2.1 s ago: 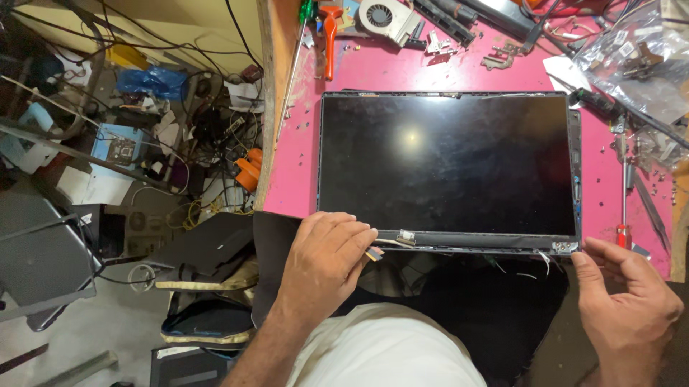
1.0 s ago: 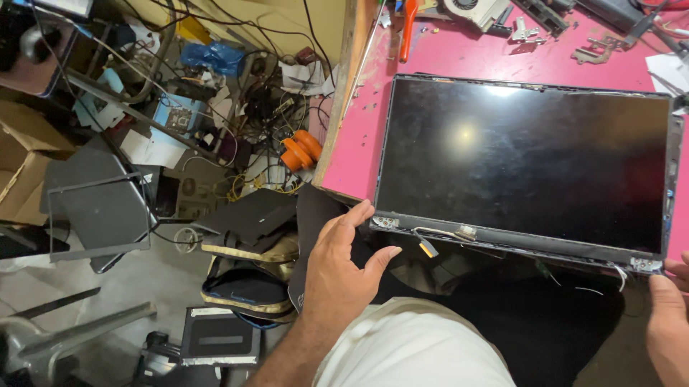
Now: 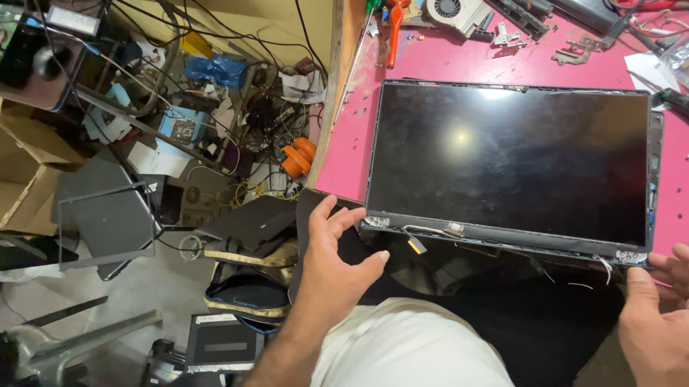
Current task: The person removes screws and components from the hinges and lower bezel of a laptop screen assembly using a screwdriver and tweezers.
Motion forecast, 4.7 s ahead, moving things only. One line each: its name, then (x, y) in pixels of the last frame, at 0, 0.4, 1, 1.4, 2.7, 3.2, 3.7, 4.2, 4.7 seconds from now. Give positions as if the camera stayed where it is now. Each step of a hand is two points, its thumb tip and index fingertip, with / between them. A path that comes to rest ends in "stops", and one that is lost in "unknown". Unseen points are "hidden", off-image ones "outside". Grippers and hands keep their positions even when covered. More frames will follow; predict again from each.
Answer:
laptop screen assembly: (510, 170) (503, 168) (499, 163) (505, 167) (490, 161) (487, 169) stops
left hand: (382, 257)/(334, 197) (363, 256)/(331, 202) (362, 259)/(331, 202) (365, 252)/(342, 204) (412, 237)/(416, 222) (406, 255)/(402, 222) (402, 264)/(386, 216) (387, 249)/(354, 198) (386, 250)/(359, 204)
right hand: (636, 274)/(672, 257) (631, 271)/(670, 253) (628, 268)/(669, 253) (638, 271)/(665, 255) (583, 271)/(613, 259) (601, 262)/(613, 262) (603, 260)/(617, 259) (686, 277)/outside (662, 269)/(680, 245)

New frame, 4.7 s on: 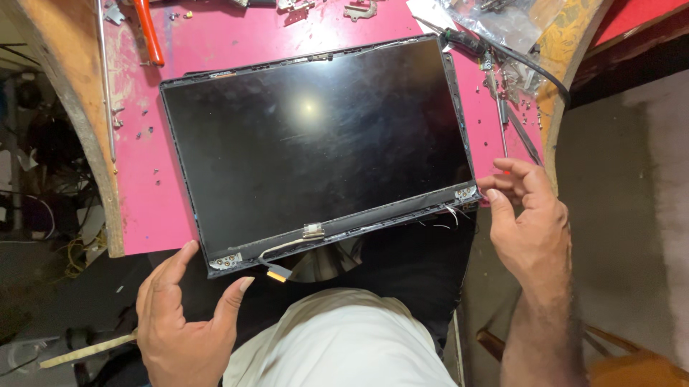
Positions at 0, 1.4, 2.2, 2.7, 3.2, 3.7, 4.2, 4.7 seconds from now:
laptop screen assembly: (319, 151) (317, 149) (314, 153) (322, 154) (343, 149) (350, 147) (347, 141) (352, 138)
left hand: (249, 280)/(189, 247) (241, 278)/(186, 242) (233, 276)/(182, 243) (233, 284)/(187, 253) (183, 296)/(179, 280) (201, 293)/(189, 295) (204, 295)/(197, 287) (207, 294)/(201, 280)
right hand: (491, 189)/(497, 163) (499, 200)/(486, 189) (487, 203)/(477, 187) (492, 200)/(480, 188) (467, 236)/(473, 226) (444, 235)/(454, 229) (476, 211)/(475, 208) (481, 198)/(475, 197)

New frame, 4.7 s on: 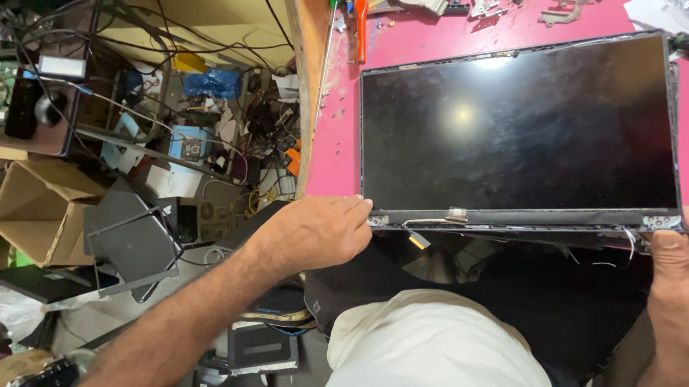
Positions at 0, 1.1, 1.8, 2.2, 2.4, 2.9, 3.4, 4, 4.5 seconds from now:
laptop screen assembly: (515, 138) (514, 141) (507, 142) (507, 135) (505, 135) (508, 141) (515, 133) (505, 140) (499, 138)
left hand: (351, 238)/(350, 225) (321, 200)/(317, 181) (378, 226)/(354, 200) (385, 227)/(359, 200) (380, 215)/(358, 192) (399, 190)/(378, 161) (401, 218)/(379, 190) (457, 259)/(448, 237) (549, 256)/(576, 226)
right hand: (666, 242)/(656, 239) (682, 230)/outside (681, 225)/outside (688, 215)/outside (686, 211)/outside (680, 225)/outside (682, 229)/outside outside outside

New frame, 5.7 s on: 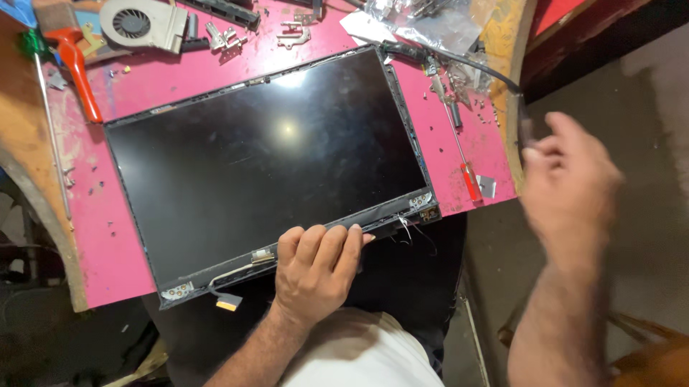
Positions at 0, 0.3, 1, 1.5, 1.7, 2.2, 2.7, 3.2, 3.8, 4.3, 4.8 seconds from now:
laptop screen assembly: (271, 172) (267, 167) (273, 158) (271, 159) (273, 158) (274, 160) (276, 159) (281, 157) (281, 160) (276, 162) (275, 162)
metal tweezers: (526, 131) (544, 194) (497, 196) (489, 205) (489, 207) (489, 207) (486, 214) (490, 223) (476, 218) (446, 207) (444, 207)
left hand: (368, 238)/(356, 225) (378, 233)/(359, 226) stops
right hand: (535, 152)/(554, 123) (510, 204)/(526, 189) (469, 200)/(497, 190) (461, 205)/(488, 200) (463, 206)/(491, 201) (463, 209)/(487, 205) (464, 215)/(484, 212) (481, 210)/(499, 214) (459, 218)/(467, 210) (471, 244)/(449, 210) (497, 224)/(445, 198)

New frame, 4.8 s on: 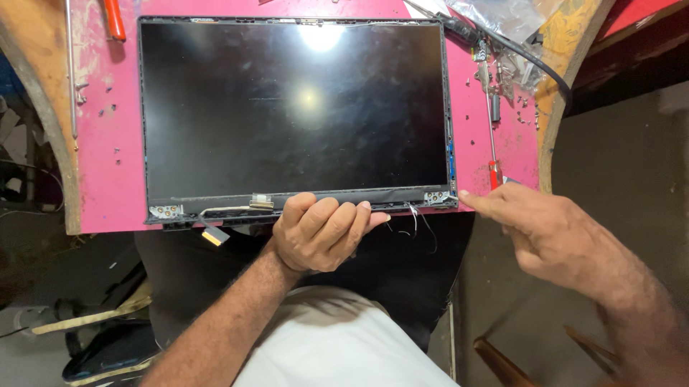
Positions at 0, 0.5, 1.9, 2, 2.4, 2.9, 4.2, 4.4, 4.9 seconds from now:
laptop screen assembly: (296, 118) (298, 115) (305, 113) (304, 113) (301, 114) (302, 114) (304, 115) (307, 113) (317, 105)
right hand: (509, 230)/(462, 192) (467, 199)/(468, 194) (468, 202)/(465, 200) (473, 202)/(463, 199) (478, 204)/(463, 199) (463, 203)/(466, 201) (462, 199)/(464, 200) (464, 199)/(466, 201) (461, 206)/(462, 207)

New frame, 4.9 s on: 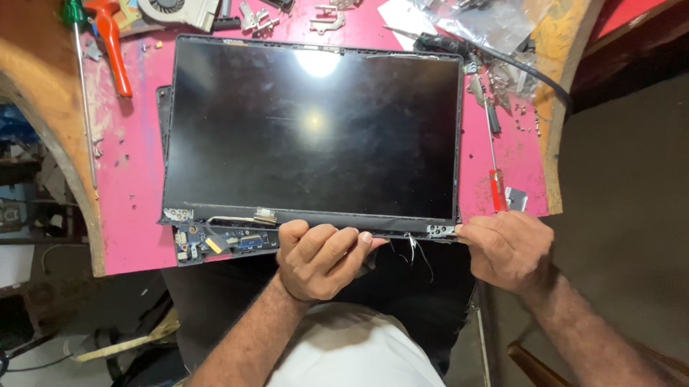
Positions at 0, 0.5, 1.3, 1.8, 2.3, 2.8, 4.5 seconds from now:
laptop screen assembly: (314, 137) (315, 134) (344, 141) (335, 142) (361, 142) (365, 145) (284, 170)
left hand: (385, 241)/(367, 237) (389, 241)/(365, 239) (284, 279)/(256, 290) (238, 230)/(234, 203) (178, 223)/(179, 219) (200, 249)/(174, 258) (168, 251)/(134, 238)
right hand: (464, 225)/(464, 227) (462, 224)/(464, 227) (468, 224)/(472, 222) (481, 225)/(482, 220) (486, 232)/(487, 226) (493, 254)/(491, 229) (379, 274)/(371, 242)

